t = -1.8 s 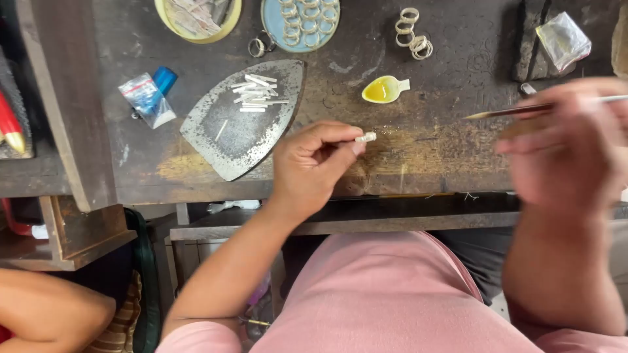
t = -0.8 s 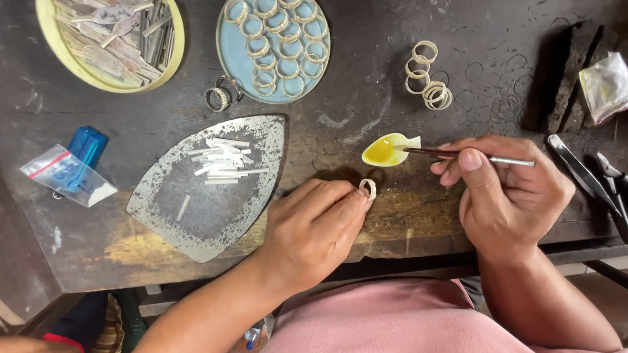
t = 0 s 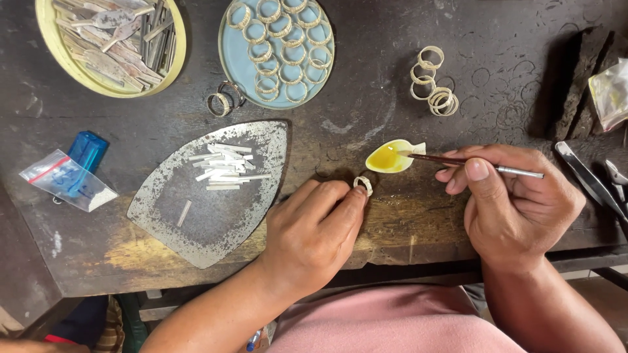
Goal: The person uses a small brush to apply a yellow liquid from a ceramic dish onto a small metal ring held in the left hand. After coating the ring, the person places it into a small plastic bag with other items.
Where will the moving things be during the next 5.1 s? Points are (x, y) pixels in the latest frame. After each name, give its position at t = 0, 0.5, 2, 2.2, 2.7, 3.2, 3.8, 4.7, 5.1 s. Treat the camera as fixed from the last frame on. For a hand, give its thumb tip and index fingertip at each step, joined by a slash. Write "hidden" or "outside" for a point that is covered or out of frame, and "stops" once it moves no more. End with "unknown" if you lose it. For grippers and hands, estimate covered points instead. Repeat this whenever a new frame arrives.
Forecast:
thin brown paintbrush: (470, 164) (456, 219) (439, 230) (439, 231) (461, 182) (459, 184) (465, 215) (441, 226) (442, 229)
right hand: (475, 157)/(472, 158) (463, 221)/(446, 218) (439, 232)/(439, 223) (438, 233)/(440, 224) (460, 177)/(464, 172) (459, 179)/(461, 174) (465, 213)/(454, 204) (439, 226)/(442, 220) (443, 227)/(443, 222)

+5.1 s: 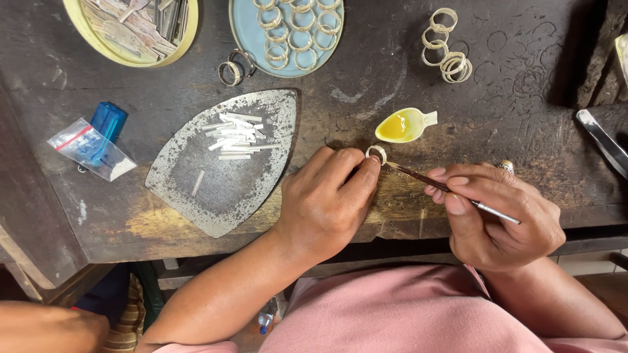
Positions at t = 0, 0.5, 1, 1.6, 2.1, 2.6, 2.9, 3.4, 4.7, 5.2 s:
small silver ring: (376, 155) (381, 157) (377, 152) (377, 154) (378, 157) (378, 157) (379, 157) (380, 159) (385, 174) (385, 163)
thin brown paintbrush: (453, 192) (476, 147) (474, 147) (477, 186) (457, 189) (456, 191) (455, 193) (488, 154) (481, 163) (487, 167)
left hand: (370, 167)/(372, 161) (375, 161)/(376, 162) (374, 157)/(376, 159) (372, 165)/(374, 161) (369, 166)/(373, 163) (372, 166)/(375, 162) (374, 166)/(374, 163) (370, 167)/(374, 166) (378, 180)/(378, 184) (381, 170)/(381, 173)
right hand: (454, 190)/(454, 186) (475, 140)/(475, 134) (473, 141)/(475, 140) (480, 189)/(472, 181) (455, 190)/(456, 182) (454, 191)/(457, 186) (453, 191)/(456, 186) (497, 152)/(490, 144) (496, 162)/(488, 157) (499, 163)/(492, 158)

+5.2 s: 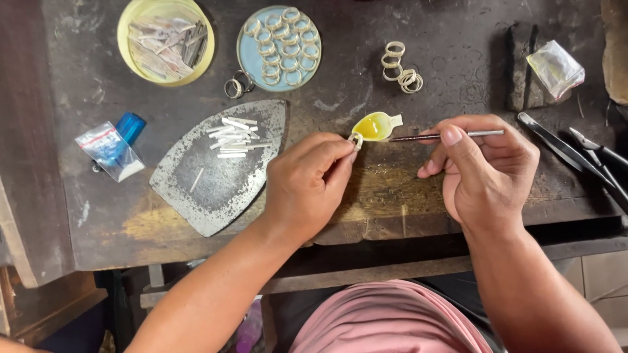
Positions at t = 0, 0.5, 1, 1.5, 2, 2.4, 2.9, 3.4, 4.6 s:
small silver ring: (355, 141) (358, 125) (363, 138) (359, 149) (353, 170) (365, 177) (363, 180) stops
thin brown paintbrush: (439, 136) (443, 130) (449, 137) (447, 133) (467, 151) (454, 157) (436, 153) (436, 154) (444, 158)
left hand: (353, 150)/(352, 148) (356, 137)/(356, 136) (364, 151)/(366, 152) (359, 155)/(355, 161) (351, 179)/(354, 187) (362, 182)/(361, 186) stops
right hand: (445, 129)/(441, 130) (455, 124)/(450, 125) (463, 132)/(458, 131) (460, 128)/(455, 127) (488, 146)/(477, 151) (464, 157)/(468, 152) (439, 151)/(447, 149) (439, 149)/(446, 147) (451, 154)/(458, 152)

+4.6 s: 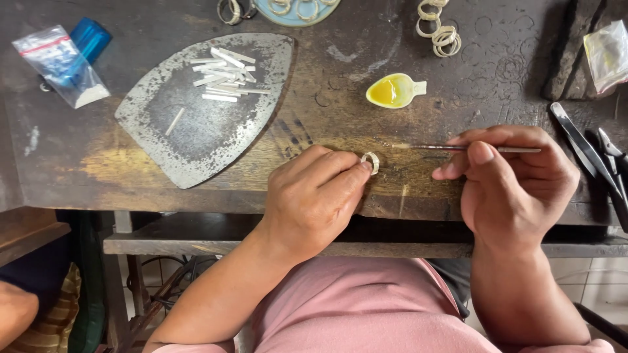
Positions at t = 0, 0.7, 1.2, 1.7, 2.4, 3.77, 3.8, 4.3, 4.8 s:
thin brown paintbrush: (466, 148) (452, 160) stops
right hand: (476, 146)/(483, 145) (463, 163)/(464, 152) (464, 167)/(464, 151) (464, 168)/(465, 152) (464, 171)/(468, 153) (471, 159)/(465, 159) stops

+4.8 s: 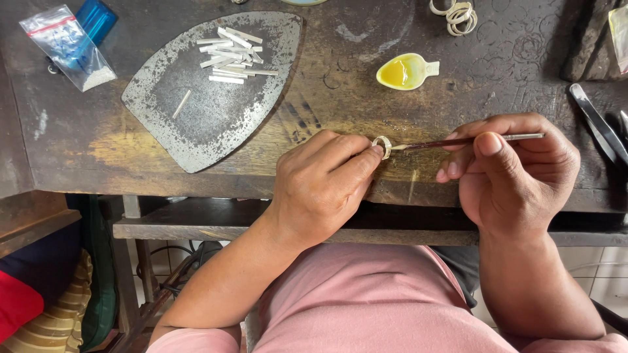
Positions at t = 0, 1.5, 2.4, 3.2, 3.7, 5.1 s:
small silver ring: (382, 147) (383, 146) (385, 148) (375, 157) (375, 153) (365, 150)
thin brown paintbrush: (467, 141) (469, 144) (468, 149) (484, 137) (484, 134) (618, 111)
left hand: (375, 151)/(381, 149) (376, 149)/(382, 148) (377, 150)/(382, 152) (379, 164)/(372, 174) (376, 158)/(372, 165) (367, 158)/(363, 161)
right hand: (487, 138)/(480, 138) (483, 141)/(484, 136) (490, 148)/(480, 141) (505, 134)/(493, 132) (504, 134)/(493, 130) outside

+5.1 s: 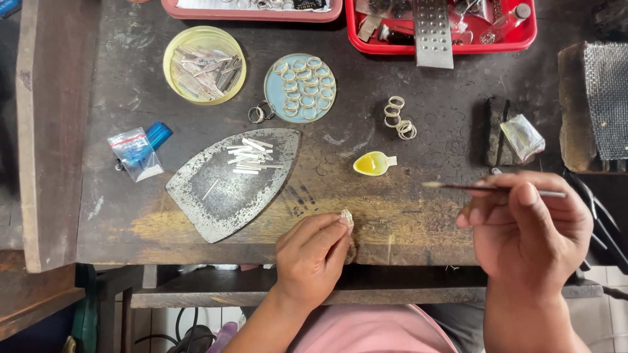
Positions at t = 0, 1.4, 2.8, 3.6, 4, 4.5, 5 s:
small silver ring: (346, 219) (358, 213) (362, 226) (359, 222) (356, 221) (356, 226) (357, 229)
thin brown paintbrush: (494, 189) (420, 165) (413, 201) (410, 203) (410, 203) (416, 208) (415, 207)
left hand: (349, 225)/(346, 227) (358, 215)/(356, 217) (359, 229)/(359, 229) (356, 224)/(356, 226) (351, 223)/(354, 224) (352, 228)/(355, 232) (352, 230)/(355, 235)
right hand: (523, 192)/(500, 186) (426, 161)/(426, 165) (422, 202)/(419, 198) (416, 203)/(416, 201) (415, 203)/(415, 199) (425, 208)/(420, 204) (420, 204)/(420, 203)

